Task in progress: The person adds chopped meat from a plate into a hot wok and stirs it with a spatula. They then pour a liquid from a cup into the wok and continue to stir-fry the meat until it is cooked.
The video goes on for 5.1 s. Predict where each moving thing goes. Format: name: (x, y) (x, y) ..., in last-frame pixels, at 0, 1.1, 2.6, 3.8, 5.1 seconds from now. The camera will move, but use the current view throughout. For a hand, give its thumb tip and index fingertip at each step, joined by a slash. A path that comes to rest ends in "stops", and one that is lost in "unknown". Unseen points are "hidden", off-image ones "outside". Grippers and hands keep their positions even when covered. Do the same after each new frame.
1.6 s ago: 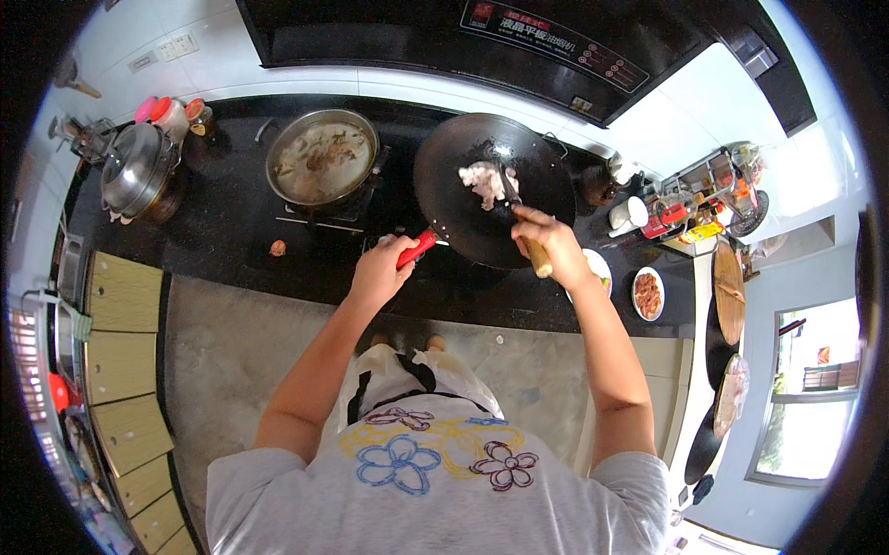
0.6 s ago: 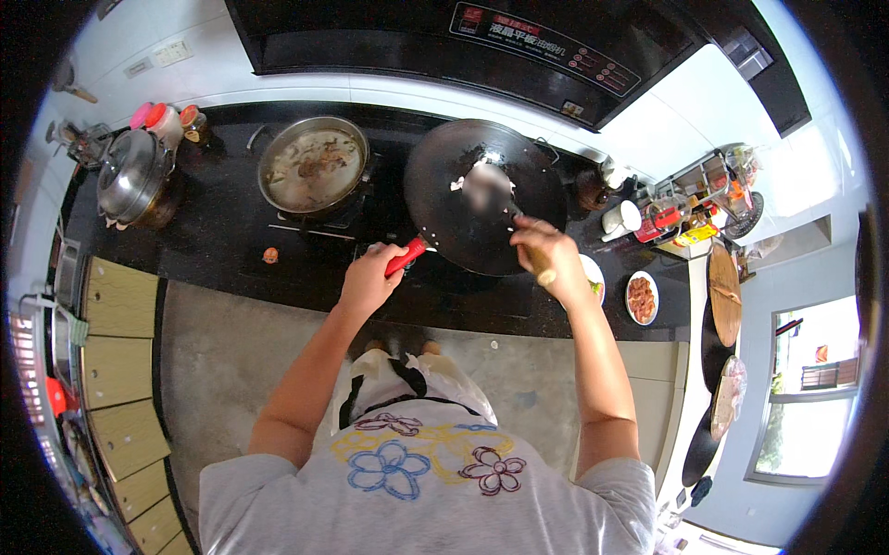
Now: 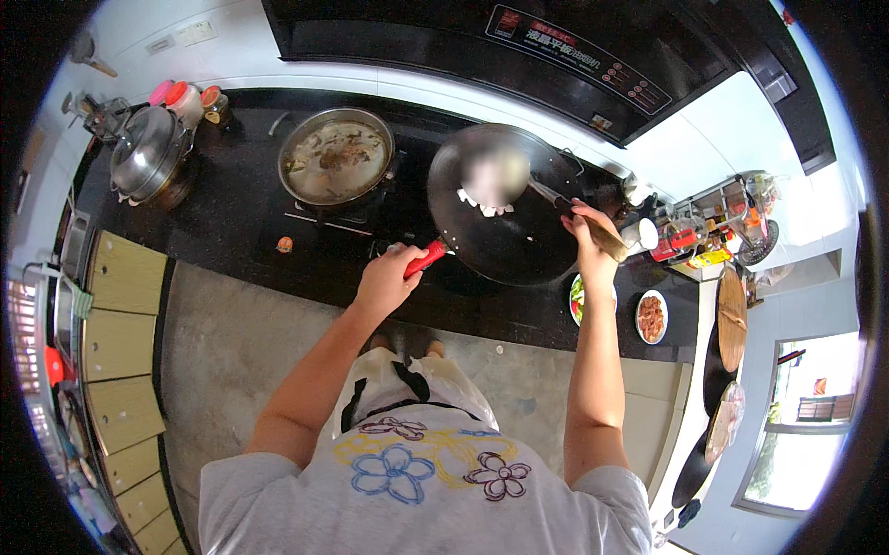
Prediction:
metal spatula with wooden handle: (558, 201) (570, 252) (565, 234) (554, 245) (540, 260)
pale chopped meat pieces: (489, 191) (492, 225) (500, 205) (499, 213) (494, 203)
right hand: (576, 216)/(575, 209) (587, 231)/(585, 231) (579, 234)/(578, 233) (574, 246)/(572, 245) (559, 272)/(559, 270)

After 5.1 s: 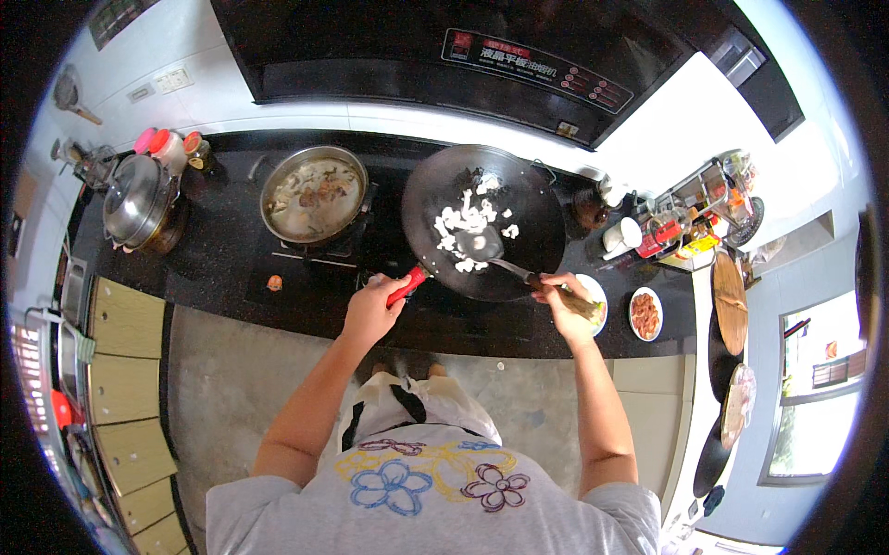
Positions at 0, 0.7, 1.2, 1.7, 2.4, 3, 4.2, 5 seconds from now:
metal spatula with wooden handle: (522, 273) (529, 236) (521, 276) (528, 273) (529, 226) (527, 207) (540, 214) (523, 278)
pale chopped meat pieces: (471, 223) (478, 216) (475, 227) (483, 227) (467, 217) (465, 189) (478, 203) (489, 213)
right hand: (542, 284)/(542, 281) (548, 222)/(547, 226) (540, 288)/(541, 286) (545, 286)/(546, 282) (545, 233)/(542, 228) (548, 205)/(544, 204) (558, 204)/(556, 208) (545, 291)/(545, 288)

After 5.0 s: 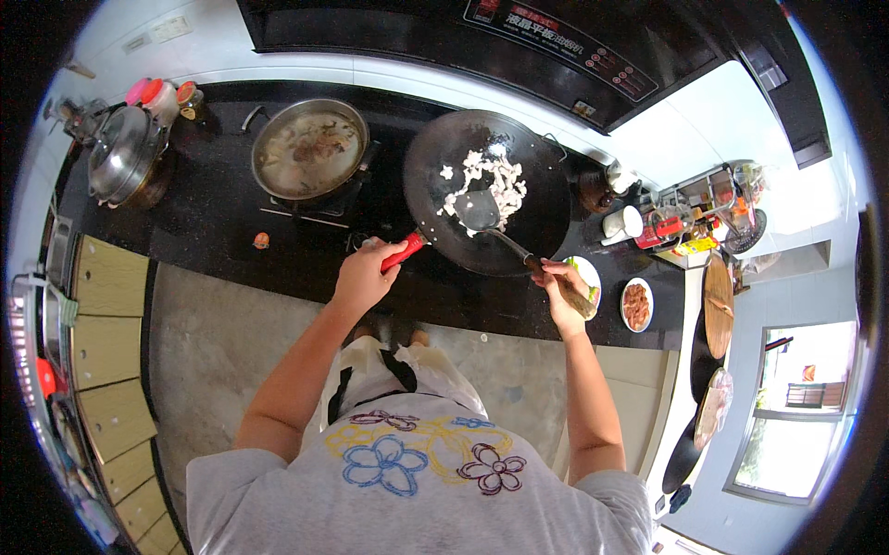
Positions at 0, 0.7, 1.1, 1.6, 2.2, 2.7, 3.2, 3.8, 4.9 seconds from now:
metal spatula with wooden handle: (522, 254) (535, 200) (520, 219) (538, 228) (535, 188) (515, 235) (545, 218) (537, 180) (541, 188)
pale chopped meat pieces: (493, 183) (488, 183) (463, 173) (465, 192) (474, 167) (487, 170) (479, 172) (471, 165) (476, 172)
right hand: (544, 270)/(544, 267) (552, 205)/(553, 201) (540, 227)/(539, 226) (563, 225)/(560, 227) (551, 191)/(549, 191) (532, 261)/(534, 260) (564, 210)/(562, 214) (552, 186)/(551, 185) (552, 188)/(551, 186)

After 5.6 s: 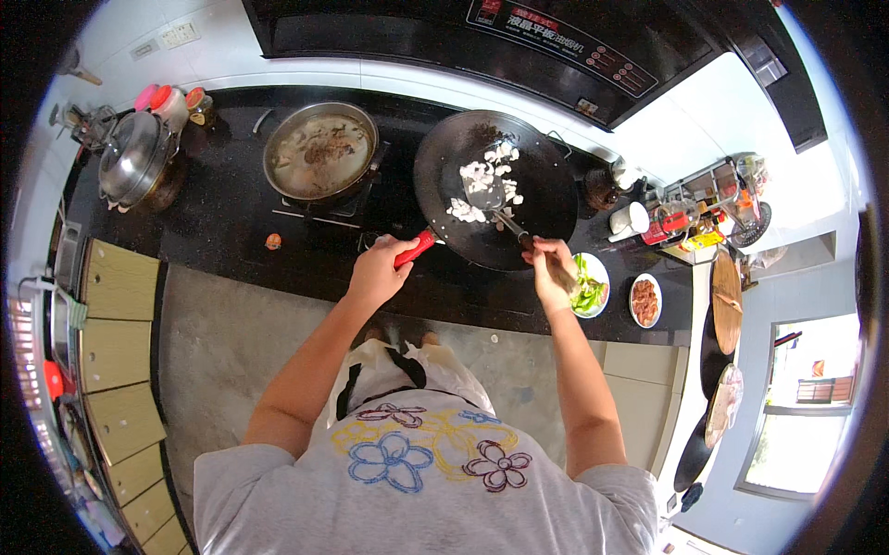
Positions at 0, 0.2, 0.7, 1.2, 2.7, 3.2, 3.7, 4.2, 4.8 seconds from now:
metal spatula with wooden handle: (517, 230) (547, 226) (534, 184) (513, 242) (534, 220) (539, 208) (534, 176) (513, 239) (531, 211)
pale chopped meat pieces: (483, 180) (481, 186) (485, 158) (480, 186) (478, 183) (498, 172) (486, 148) (473, 189) (478, 187)
right hand: (534, 247)/(537, 247) (568, 218)/(565, 219) (542, 199)/(548, 196) (533, 256)/(534, 258) (549, 221)/(550, 221) (558, 204)/(554, 208) (539, 181)/(543, 179) (529, 255)/(531, 255) (556, 197)/(554, 202)

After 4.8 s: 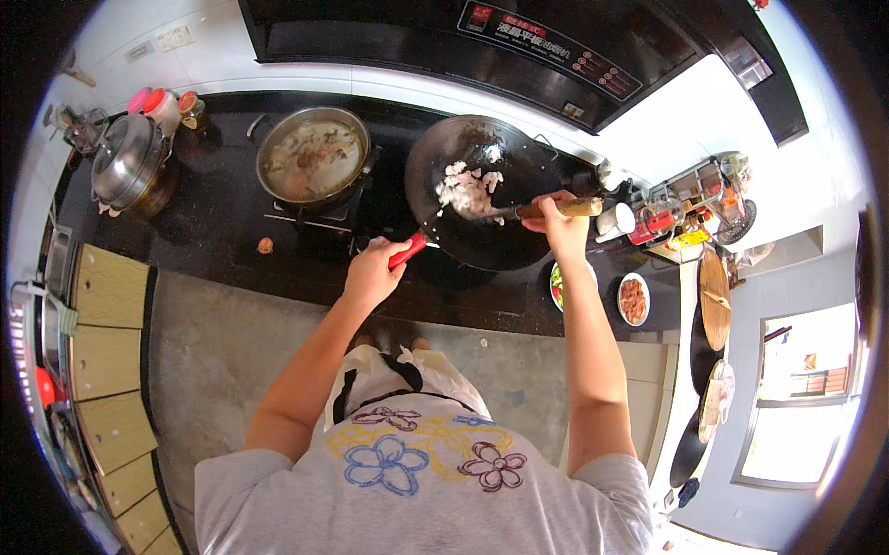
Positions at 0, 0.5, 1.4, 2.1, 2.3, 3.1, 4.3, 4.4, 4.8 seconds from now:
metal spatula with wooden handle: (520, 212) (533, 208) (494, 230) (501, 219) (499, 244) (540, 183) (502, 222) (510, 234) (514, 210)
pale chopped meat pieces: (467, 190) (481, 175) (459, 204) (491, 179) (475, 212) (491, 171) (452, 213) (462, 226) (474, 191)
right hand: (543, 198)/(542, 203) (536, 206)/(540, 204) (507, 281)/(500, 264) (501, 265)/(493, 251) (507, 292)/(496, 277) (563, 182)/(560, 183) (523, 254)/(517, 242) (531, 275)/(525, 261) (519, 248)/(515, 233)

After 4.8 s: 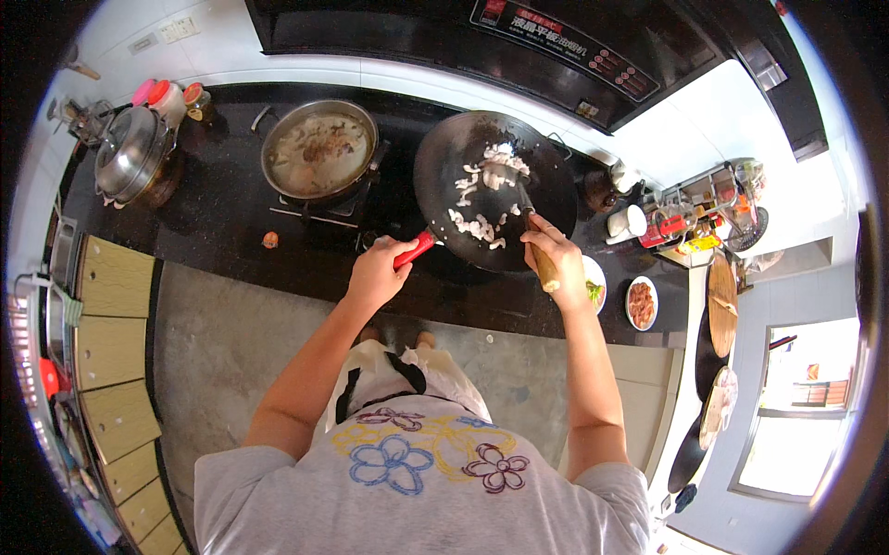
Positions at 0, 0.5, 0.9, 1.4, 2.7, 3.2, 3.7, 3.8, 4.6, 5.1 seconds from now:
metal spatula with wooden handle: (528, 214) (520, 254) (569, 219) (556, 189) (520, 248) (574, 220) (563, 206) (576, 225) (521, 223) (532, 250)
pale chopped meat pieces: (488, 191) (480, 216) (492, 180) (473, 178) (490, 186) (491, 183) (460, 176) (463, 183) (490, 171) (495, 183)
right hand: (531, 252)/(527, 237) (537, 307)/(529, 290) (579, 234)/(581, 226) (573, 196)/(572, 189) (536, 306)/(528, 289) (589, 222)/(593, 219) (596, 205)/(591, 204) (604, 208)/(600, 210) (547, 235)/(545, 234) (550, 264)/(550, 264)

